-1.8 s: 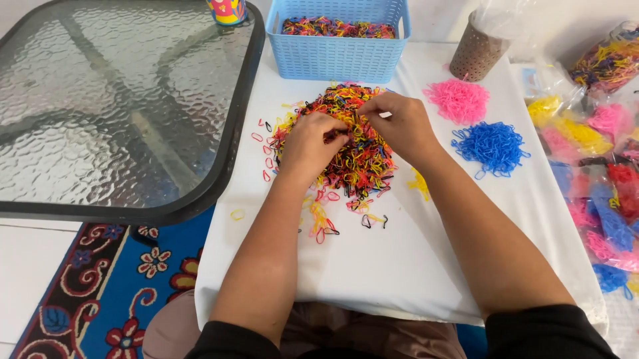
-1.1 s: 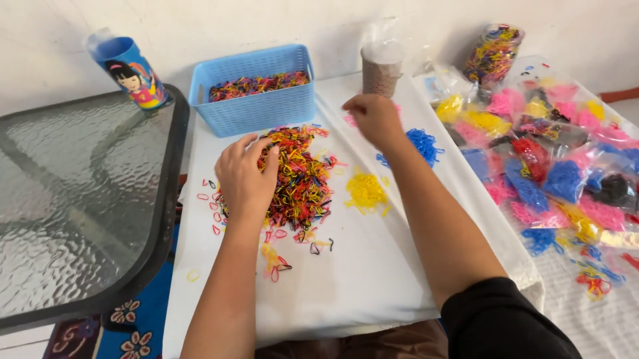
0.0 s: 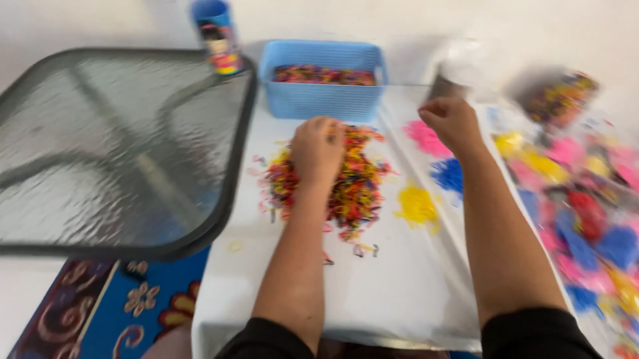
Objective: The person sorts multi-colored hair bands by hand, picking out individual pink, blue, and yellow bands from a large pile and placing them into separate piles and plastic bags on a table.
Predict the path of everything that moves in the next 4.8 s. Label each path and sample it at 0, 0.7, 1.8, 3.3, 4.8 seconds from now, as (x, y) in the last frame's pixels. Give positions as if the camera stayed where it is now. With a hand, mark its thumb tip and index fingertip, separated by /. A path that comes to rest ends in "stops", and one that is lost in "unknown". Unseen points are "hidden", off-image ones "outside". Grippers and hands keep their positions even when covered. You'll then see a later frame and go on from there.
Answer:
small clear plastic bag: hidden hidden hidden (351, 134) (371, 138)
pile of multi-colored hair bands: (334, 182) (337, 172) (344, 163) (342, 172) (342, 172)
left hand: (338, 126)/(336, 127) (315, 133)/(303, 139) (308, 101)/(336, 113) (323, 134)/(329, 124) (376, 127)/(378, 127)
right hand: (422, 114)/(423, 109) (322, 217)/(319, 216) (375, 144)/(365, 125) (372, 136)/(373, 128) (367, 137)/(366, 135)

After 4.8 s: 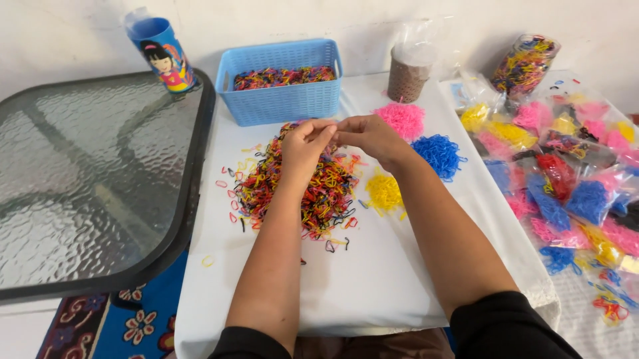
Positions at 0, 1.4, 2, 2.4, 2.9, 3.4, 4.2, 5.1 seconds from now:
small clear plastic bag: (330, 138) (371, 116) (371, 119) (365, 121) (374, 107) (373, 111) (376, 106) (371, 116)
left hand: (332, 126)/(335, 126) (377, 131)/(381, 127) (382, 124)/(377, 128) (384, 121)/(380, 120) (378, 109)/(377, 115) (379, 109)/(373, 115) (382, 126)/(371, 86) (379, 131)/(371, 96)
right hand: (327, 137)/(327, 135) (396, 104)/(392, 102) (375, 116)/(375, 104) (375, 113)/(372, 109) (388, 84)/(388, 86) (380, 107)/(379, 98) (382, 103)/(379, 105) (375, 113)/(371, 109)

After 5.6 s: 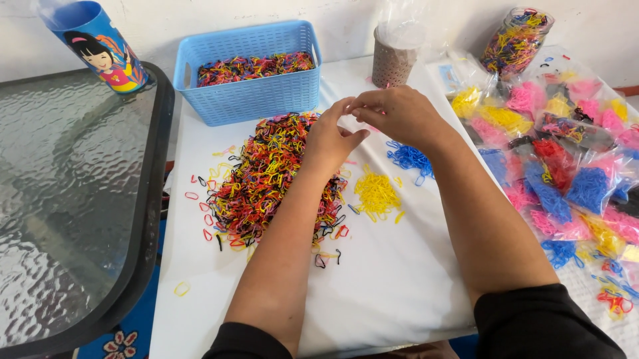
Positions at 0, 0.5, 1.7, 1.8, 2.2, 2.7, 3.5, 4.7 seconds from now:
small clear plastic bag: (348, 117) (353, 121) (361, 108) (373, 100) (362, 119) stops
bunch of pink hair bands: hidden hidden (380, 109) (379, 108) (374, 110) (373, 92) (366, 107) (374, 108)
left hand: (368, 131)/(353, 99) (359, 133)/(349, 106) (369, 123)/(358, 92) (383, 110)/(369, 81) (365, 131)/(354, 106) (367, 127)/(353, 104) stops
right hand: (356, 111)/(351, 108) (367, 114)/(350, 112) (387, 122)/(383, 105) (387, 122)/(382, 114) (387, 110)/(389, 106) (378, 82)/(375, 75) (375, 97)/(375, 90) (395, 103)/(387, 89)

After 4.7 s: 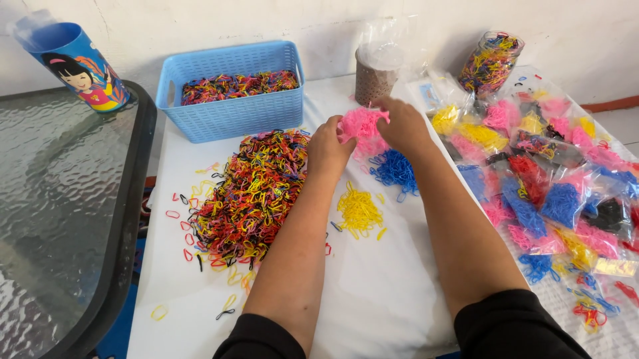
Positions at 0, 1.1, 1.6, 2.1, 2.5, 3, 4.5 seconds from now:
small clear plastic bag: (351, 133) (351, 132) (351, 131) (351, 129) (348, 129) (346, 123) (356, 115)
bunch of pink hair bands: (360, 124) (354, 127) (352, 129) (351, 127) (348, 127) (346, 122) (357, 114)
left hand: (355, 140)/(341, 120) (355, 142)/(342, 119) (356, 143)/(343, 120) (356, 141)/(343, 119) (355, 139)/(344, 120) (356, 130)/(343, 115) (347, 128)/(345, 125)
right hand: (380, 119)/(373, 106) (366, 117)/(361, 112) (358, 117)/(354, 112) (362, 115)/(348, 95) (356, 119)/(345, 97) (350, 121)/(349, 118) (354, 120)/(353, 99)

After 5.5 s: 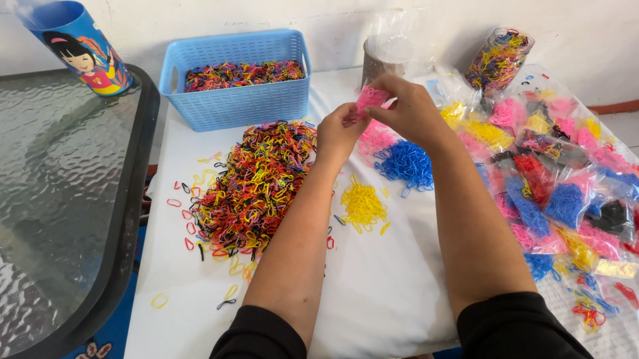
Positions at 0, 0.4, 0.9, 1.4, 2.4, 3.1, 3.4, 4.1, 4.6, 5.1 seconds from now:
small clear plastic bag: (370, 100) (364, 104) (366, 97) (374, 95) (362, 111) (359, 108) (356, 111) (361, 111) (365, 108) (361, 102)
bunch of pink hair bands: (370, 100) (364, 104) (366, 98) (374, 96) (362, 113) (359, 109) (356, 112) (361, 111) (365, 108) (361, 102)
left hand: (374, 114)/(364, 109) (375, 116)/(367, 105) (344, 103)/(334, 87) (351, 106)/(342, 93) (377, 117)/(368, 104) (378, 117)/(369, 108) (370, 105)/(371, 101) (369, 117)/(367, 113) (374, 115)/(367, 114) (372, 107)/(367, 106)
right hand: (365, 111)/(371, 92) (372, 102)/(372, 93) (381, 95)/(379, 87) (384, 80)/(382, 74) (358, 97)/(367, 106) (371, 105)/(375, 101) (372, 107)/(373, 90) (372, 105)/(372, 103) (371, 91)/(371, 90) (374, 89)/(372, 68)

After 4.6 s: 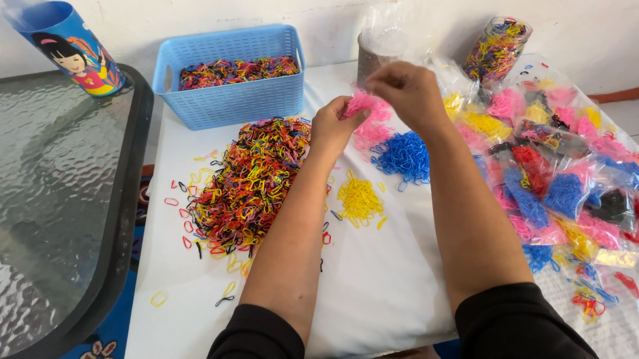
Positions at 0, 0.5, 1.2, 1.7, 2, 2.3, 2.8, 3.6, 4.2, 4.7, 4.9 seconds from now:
small clear plastic bag: (360, 103) (356, 97) (351, 93) (346, 87) (320, 45) outside (255, 45) (68, 110) (93, 118) (113, 124) (99, 129)
bunch of pink hair bands: (360, 103) (356, 97) (351, 93) (346, 88) (320, 49) outside (255, 46) (75, 114) (96, 120) (113, 124) (99, 129)
pile of multi-colored hair bands: (254, 184) (254, 184) (254, 184) (254, 184) (254, 184) (264, 193) (268, 204) (254, 194) stops
left hand: (370, 110)/(363, 109) (368, 102)/(363, 101) (370, 97)/(355, 86) (341, 75)/(339, 73) (298, 31)/(296, 27) outside (239, 35)/(239, 30) (38, 109)/(36, 103) (80, 87)/(26, 64) (127, 125)/(92, 125) (85, 141)/(96, 122)
right hand: (366, 86)/(366, 85) (369, 84)/(367, 62) (357, 83)/(356, 77) (355, 75)/(351, 75) (322, 73)/(294, 79) (279, 126)/(220, 151) (260, 147)/(271, 178) (277, 128)/(276, 139) (348, 78)/(341, 85) (350, 82)/(343, 93) (347, 82)/(339, 91)

